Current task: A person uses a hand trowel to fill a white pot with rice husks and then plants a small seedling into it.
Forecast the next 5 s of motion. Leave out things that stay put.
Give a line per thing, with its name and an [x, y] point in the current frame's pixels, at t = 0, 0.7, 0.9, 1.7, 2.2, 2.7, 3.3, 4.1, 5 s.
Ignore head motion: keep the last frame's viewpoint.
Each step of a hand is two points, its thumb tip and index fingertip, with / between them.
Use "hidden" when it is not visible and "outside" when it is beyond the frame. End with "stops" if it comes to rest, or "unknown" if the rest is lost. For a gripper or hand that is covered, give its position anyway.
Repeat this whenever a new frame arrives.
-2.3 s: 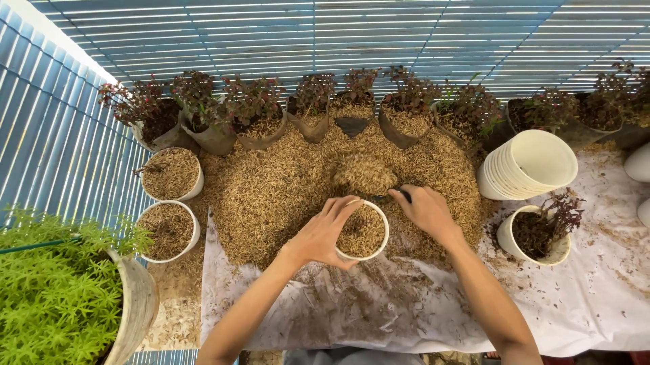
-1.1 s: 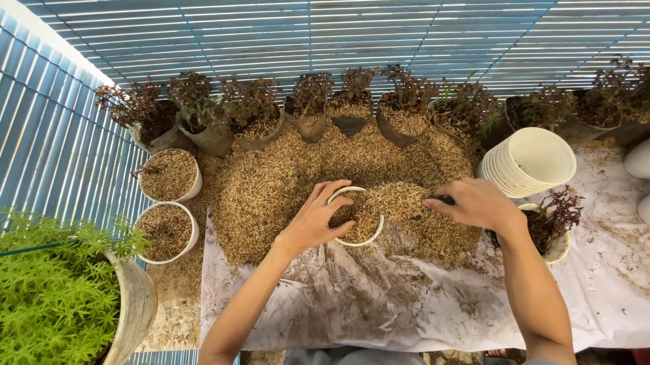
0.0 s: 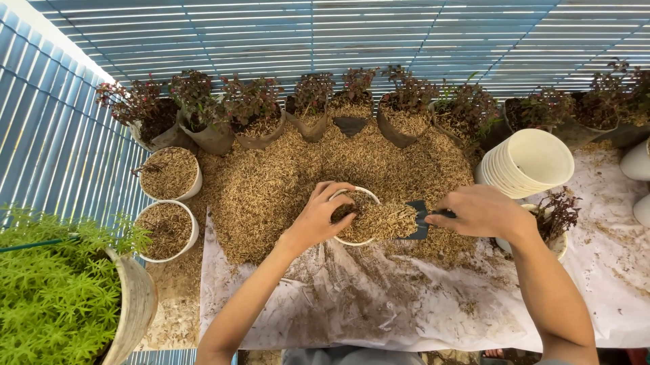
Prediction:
black hand trowel: [411, 220] [406, 228] [413, 221] [386, 193] [398, 185] [384, 193] [402, 184] [386, 204] [403, 193]
left hand: [353, 214]/[355, 205] [356, 243]/[362, 238] [343, 234]/[353, 233] [341, 203]/[340, 191] [352, 231]/[355, 194] [373, 248]/[344, 191] [377, 250]/[346, 187] [362, 255]/[352, 191] [354, 261]/[350, 184]
right hand: [434, 220]/[443, 219] [432, 226]/[444, 230] [439, 221]/[452, 223] [410, 198]/[415, 189] [422, 196]/[425, 186] [408, 201]/[406, 194] [427, 199]/[428, 196] [389, 222]/[404, 226] [421, 202]/[436, 214]

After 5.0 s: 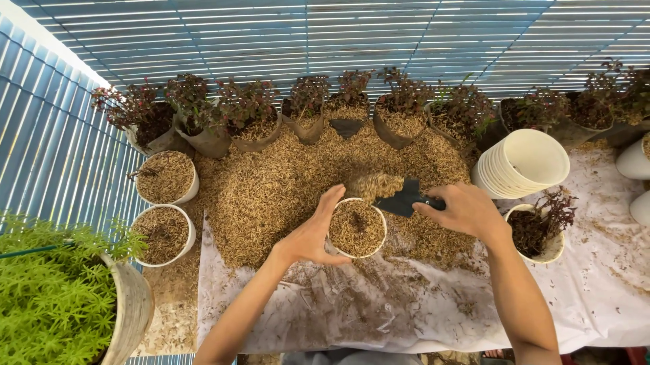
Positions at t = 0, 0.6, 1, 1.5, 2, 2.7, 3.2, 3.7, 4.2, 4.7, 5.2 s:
white pot with rice husks and seedling: [357, 228] [357, 229] [357, 229] [358, 227] [357, 226] [356, 226] [356, 227] [358, 228] [358, 228] [254, 239] [174, 295]
black hand trowel: [399, 196] [410, 217] [381, 193] [364, 194] [364, 194] [364, 194] [364, 194] [364, 194] [369, 196] [369, 202] [368, 202]
left hand: [352, 264]/[346, 187] [357, 243]/[359, 199] [358, 243]/[358, 199] [370, 261]/[354, 201] [360, 252]/[341, 199] [352, 248]/[343, 201] [354, 253]/[346, 202] [358, 263]/[338, 200] [364, 260]/[334, 193] [281, 262]/[209, 231] [202, 299]/[132, 311]
right hand: [418, 204]/[433, 216] [433, 232]/[453, 228] [396, 209]/[408, 217] [387, 217]/[381, 192] [358, 262]/[347, 189] [354, 260]/[350, 195] [357, 260]/[358, 192] [372, 254]/[371, 189] [389, 227]/[382, 209] stops

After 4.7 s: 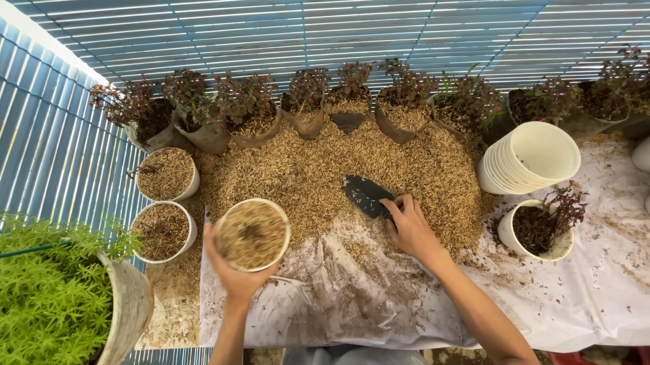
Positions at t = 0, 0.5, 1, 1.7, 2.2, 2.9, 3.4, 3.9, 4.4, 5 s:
white pot with rice husks and seedling: [252, 235] [175, 290] [160, 298] stops
black hand trowel: [370, 197] [369, 197] [362, 206] [302, 241] [367, 194] [339, 209] [339, 232] [366, 196] [342, 208] [339, 207]
left hand: [279, 258]/[206, 227] [202, 294]/[132, 306] [184, 292]/[111, 319] [271, 270]/[263, 263] [281, 181]/[280, 163] [287, 171]/[291, 165] [288, 171]/[292, 165] [288, 171]/[292, 167] [288, 172]/[292, 166] [232, 201]/[229, 177]
right hand: [388, 222]/[382, 199] [389, 222]/[381, 200] [380, 235]/[369, 210] [326, 258]/[309, 239] [375, 213]/[372, 201] [356, 221]/[348, 211] [364, 251]/[356, 240] [375, 215]/[373, 204] [361, 234]/[361, 221] [360, 232]/[359, 218]

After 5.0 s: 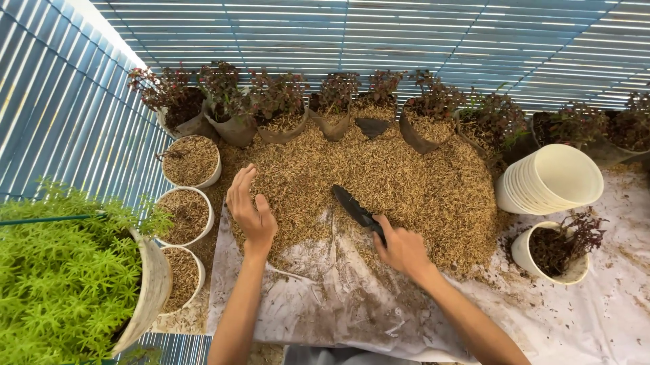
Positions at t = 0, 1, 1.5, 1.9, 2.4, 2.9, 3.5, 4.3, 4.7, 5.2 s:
black hand trowel: [356, 211] [337, 209] [357, 229] [368, 204] [389, 234] [383, 215] [385, 178] [369, 228] [376, 209] [423, 189]
left hand: [258, 193]/[256, 170] [279, 175]/[276, 158] [293, 170]/[284, 155] stops
right hand: [374, 238]/[374, 224] [352, 232]/[349, 221] [381, 249]/[375, 236] [385, 222]/[382, 211] [409, 249]/[397, 239] [399, 229]/[398, 221] [405, 181]/[401, 176] [394, 243]/[383, 232] [391, 225]/[389, 215] [431, 215]/[429, 206]

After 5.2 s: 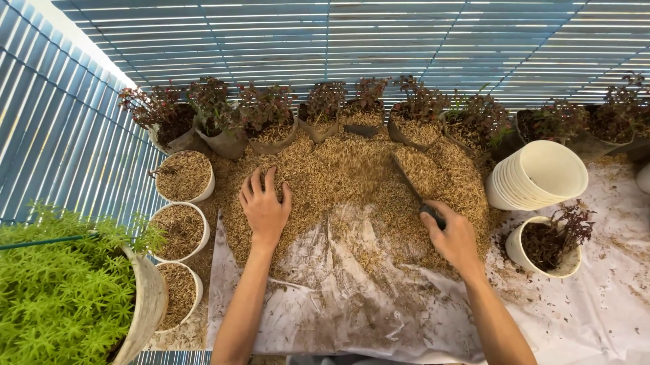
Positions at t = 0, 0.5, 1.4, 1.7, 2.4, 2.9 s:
black hand trowel: [414, 191] [349, 232] [404, 200] [389, 223] [425, 166] [418, 163]
right hand: [423, 215]/[422, 206] [372, 250]/[367, 240] [417, 220]/[413, 210] [405, 244]/[403, 232] [446, 189]/[436, 172] [455, 161]/[434, 152]

